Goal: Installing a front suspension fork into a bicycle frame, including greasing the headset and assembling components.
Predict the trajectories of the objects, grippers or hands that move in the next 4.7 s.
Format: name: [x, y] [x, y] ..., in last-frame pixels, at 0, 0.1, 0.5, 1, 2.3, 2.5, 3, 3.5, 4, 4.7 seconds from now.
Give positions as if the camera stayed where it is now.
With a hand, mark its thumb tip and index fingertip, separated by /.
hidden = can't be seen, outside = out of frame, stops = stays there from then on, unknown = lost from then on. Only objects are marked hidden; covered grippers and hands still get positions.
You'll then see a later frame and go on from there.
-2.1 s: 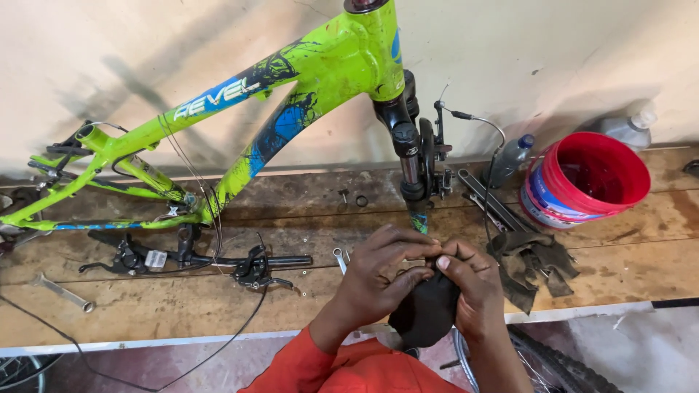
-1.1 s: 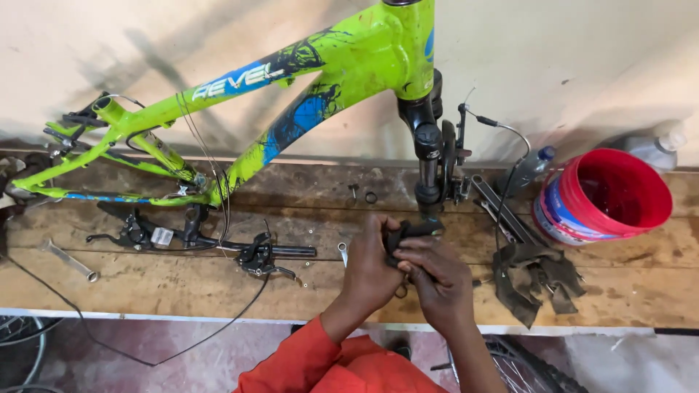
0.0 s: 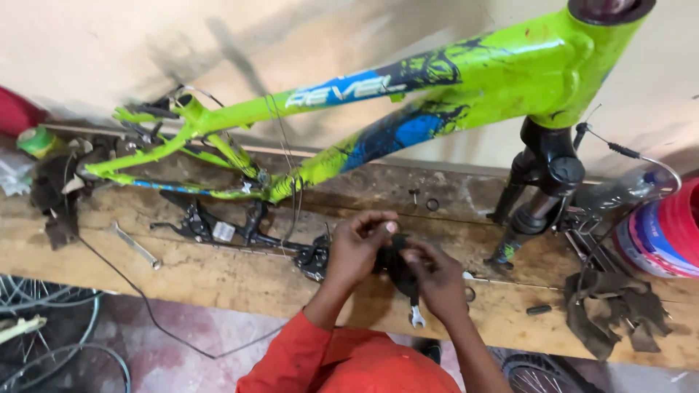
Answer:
black cloth rag: [398, 267] [400, 269] [395, 248] stops
thin headset compression ring: hidden hidden [452, 226] [652, 126] outside outside outside outside [606, 24] [614, 20]
left hand: [391, 224]/[390, 211] [397, 227]/[401, 219] [449, 215]/[444, 209] [593, 127]/[592, 99] outside outside outside outside outside outside/[589, 12]
right hand: [402, 254]/[402, 246] [414, 248]/[419, 226] [438, 234]/[455, 212] [631, 147]/[669, 105] outside outside outside outside [648, 9]/[643, 7] outside/[653, 21]

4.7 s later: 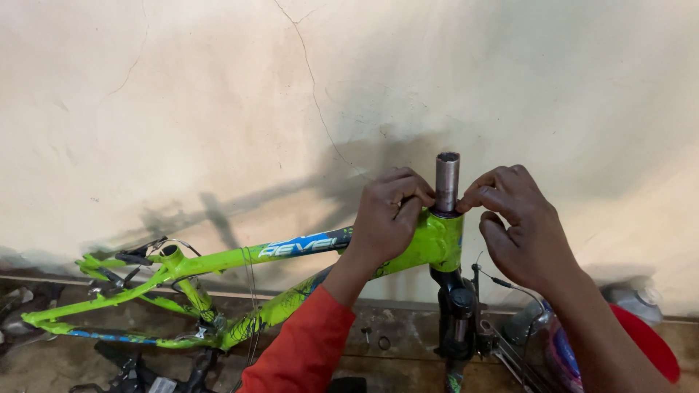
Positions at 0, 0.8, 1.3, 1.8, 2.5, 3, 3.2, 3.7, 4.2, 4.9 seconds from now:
left hand: [416, 200]/[431, 207] [415, 215]/[430, 220] [411, 213]/[433, 209] [415, 208]/[432, 208] [402, 199]/[416, 188] [398, 201]/[414, 193] [396, 201]/[412, 191] [394, 203]/[410, 194] [393, 202]/[406, 193] [367, 262]/[371, 245]
right hand: [497, 221]/[463, 212] [491, 224]/[459, 213] [492, 219]/[462, 201] [487, 219]/[456, 203] [493, 237]/[435, 203] [511, 223]/[452, 213] [521, 223]/[472, 200] [538, 197]/[464, 196] [549, 228]/[483, 201] [447, 352]/[433, 301]

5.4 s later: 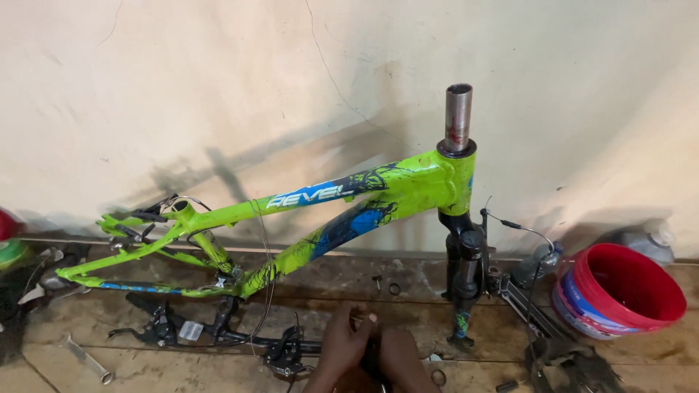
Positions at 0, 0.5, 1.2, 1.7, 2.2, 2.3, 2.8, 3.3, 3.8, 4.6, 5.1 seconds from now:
black cloth rag: [371, 351] [366, 286] [397, 352] [420, 336] [395, 298] [388, 310] [413, 339] [466, 377] [544, 345] [577, 349] [540, 372]
red grease bucket: [617, 291] [617, 291] [617, 291] [617, 291] [617, 291] [617, 291] [617, 291] [617, 291] [617, 291] [638, 294] [641, 350]
left hand: [372, 315]/[365, 312] [370, 288]/[385, 288] [374, 305]/[421, 337] [429, 355]/[412, 377] [381, 296]/[396, 295] [372, 289]/[394, 298] [413, 313]/[423, 323] [471, 343]/[470, 367] [567, 342]/[564, 358] [605, 339]/[589, 353] [549, 347]/[546, 356]
right hand: [364, 348]/[367, 331] [379, 312]/[374, 286] [398, 321]/[402, 334] [429, 306]/[422, 319] [426, 336]/[399, 308] [451, 329]/[403, 322] [426, 343]/[414, 330] [499, 358]/[483, 364] [590, 330]/[588, 329] [686, 323]/[677, 333] outside

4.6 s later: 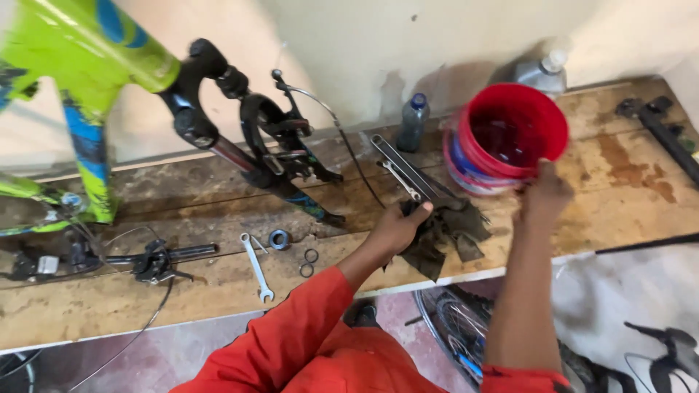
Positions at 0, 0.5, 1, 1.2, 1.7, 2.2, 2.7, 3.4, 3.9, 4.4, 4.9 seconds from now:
black cloth rag: [410, 213] [329, 251] [127, 285] [73, 266] [115, 250] [112, 244] [122, 233] [106, 249] [99, 246] [98, 243] [91, 242]
red grease bucket: [506, 139] [453, 206] [229, 265] [175, 241] [176, 225] [173, 220] [186, 207] [170, 204] [149, 205] [141, 207] [138, 211]
left hand: [433, 198]/[425, 213] [329, 228]/[348, 232] [140, 267]/[153, 278] [100, 264]/[89, 278] [136, 250]/[129, 225] [130, 247]/[124, 219] [144, 231]/[138, 216] [123, 230]/[137, 245] [111, 232]/[117, 227] [102, 229]/[116, 226] [97, 227]/[111, 223]
right hand: [544, 161]/[536, 172] [535, 226]/[534, 238] [311, 274]/[314, 276] [248, 247]/[251, 252] [231, 242]/[240, 221] [221, 254]/[219, 247] [157, 250]/[139, 235] outside outside [54, 49]/outside [62, 34]/outside

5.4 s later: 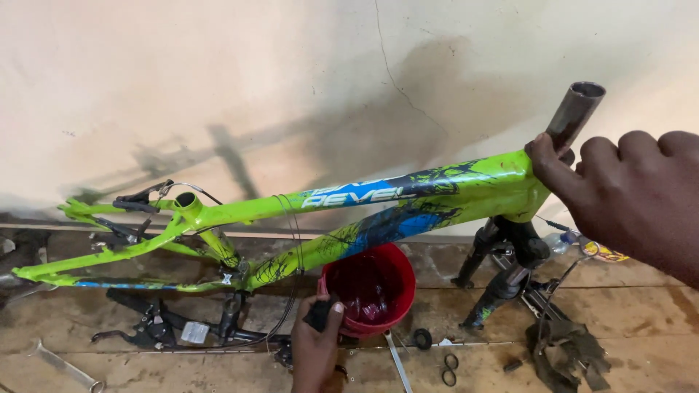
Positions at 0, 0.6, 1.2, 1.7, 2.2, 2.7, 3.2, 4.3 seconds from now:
black cloth rag: [319, 314] [317, 316] [313, 315] [316, 317] [330, 318] [331, 318] [330, 318] [361, 379]
red grease bucket: [367, 289] [363, 289] [365, 287] [366, 283] [369, 279] [369, 280] [369, 281] [429, 341]
left hand: [337, 306]/[332, 302] [335, 308]/[330, 304] [334, 307]/[327, 303] [328, 306]/[328, 309] [349, 302]/[335, 311] [343, 299]/[334, 307] [345, 298]/[335, 312] [383, 362]/[370, 357]
right hand: [590, 163]/[544, 134] [600, 163]/[544, 133] [633, 198]/[556, 144] [467, 340]/[431, 293] [386, 351]/[376, 305] [402, 368]/[384, 337] [393, 365]/[402, 315] [484, 372]/[477, 349]

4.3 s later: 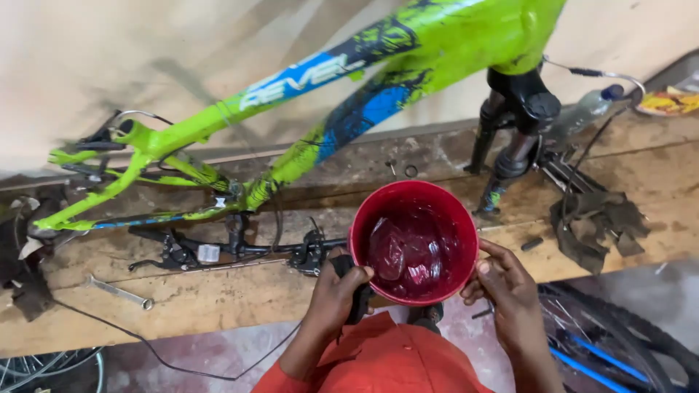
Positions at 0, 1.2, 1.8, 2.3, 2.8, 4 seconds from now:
black cloth rag: [349, 284] [577, 276] [557, 251] [559, 264] [510, 233] [473, 237]
red grease bucket: [414, 242] [684, 196] outside outside stops
left hand: [369, 267]/[359, 263] [600, 245]/[585, 243] [546, 225]/[557, 222] [578, 236]/[581, 225] [519, 223]/[526, 232] [469, 207]/[483, 229]
right hand: [479, 264]/[476, 242] outside outside [559, 255]/[557, 261] [537, 280]/[517, 249] [546, 266]/[487, 258]

